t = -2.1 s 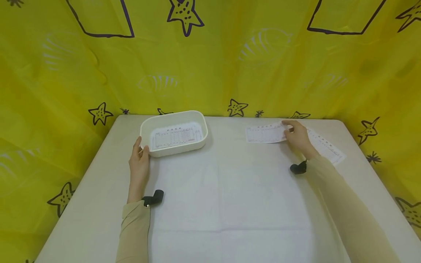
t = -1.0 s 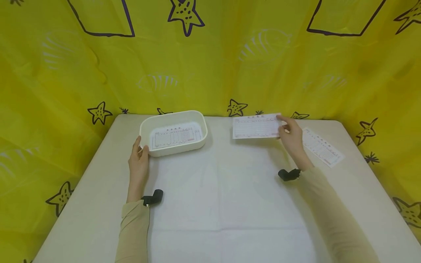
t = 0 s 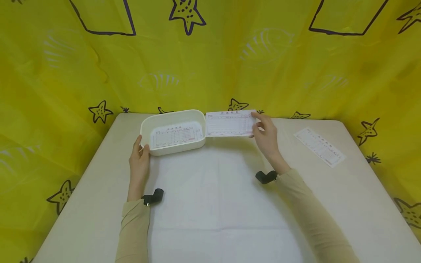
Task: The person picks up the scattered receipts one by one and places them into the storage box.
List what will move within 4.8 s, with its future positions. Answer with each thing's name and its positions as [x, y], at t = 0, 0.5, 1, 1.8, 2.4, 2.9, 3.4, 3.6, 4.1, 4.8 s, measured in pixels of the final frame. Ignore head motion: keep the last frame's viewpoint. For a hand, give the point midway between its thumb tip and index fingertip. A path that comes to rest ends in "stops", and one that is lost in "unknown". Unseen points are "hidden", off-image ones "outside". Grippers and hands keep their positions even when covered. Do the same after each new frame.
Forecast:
white printed receipt: [231, 123] [209, 121] [188, 122] [174, 133] [173, 137] stops
right hand: [256, 119] [234, 116] [213, 115] [193, 123] [190, 126] [197, 125] [208, 125] [216, 125] [236, 126] [263, 131]

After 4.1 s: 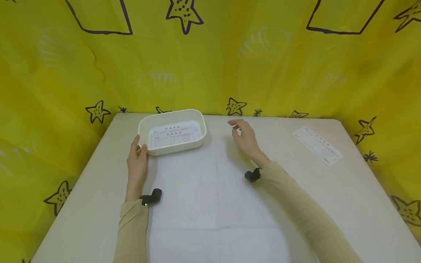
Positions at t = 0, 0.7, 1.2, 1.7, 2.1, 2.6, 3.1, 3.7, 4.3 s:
right hand: [234, 126] [261, 130] [279, 132] [299, 136] [312, 140] [328, 146] [336, 150] [336, 153] [335, 153]

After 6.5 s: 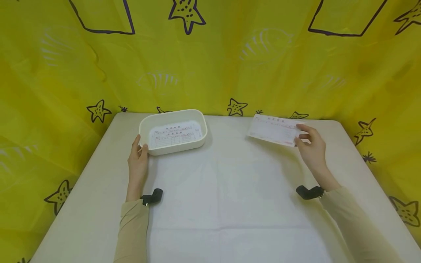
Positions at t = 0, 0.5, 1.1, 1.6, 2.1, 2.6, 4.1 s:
white printed receipt: [275, 131] [256, 129] [230, 124] [205, 123] [187, 121] [175, 127] [172, 135]
right hand: [301, 131] [283, 131] [254, 125] [230, 122] [210, 118] [195, 119] [197, 118]

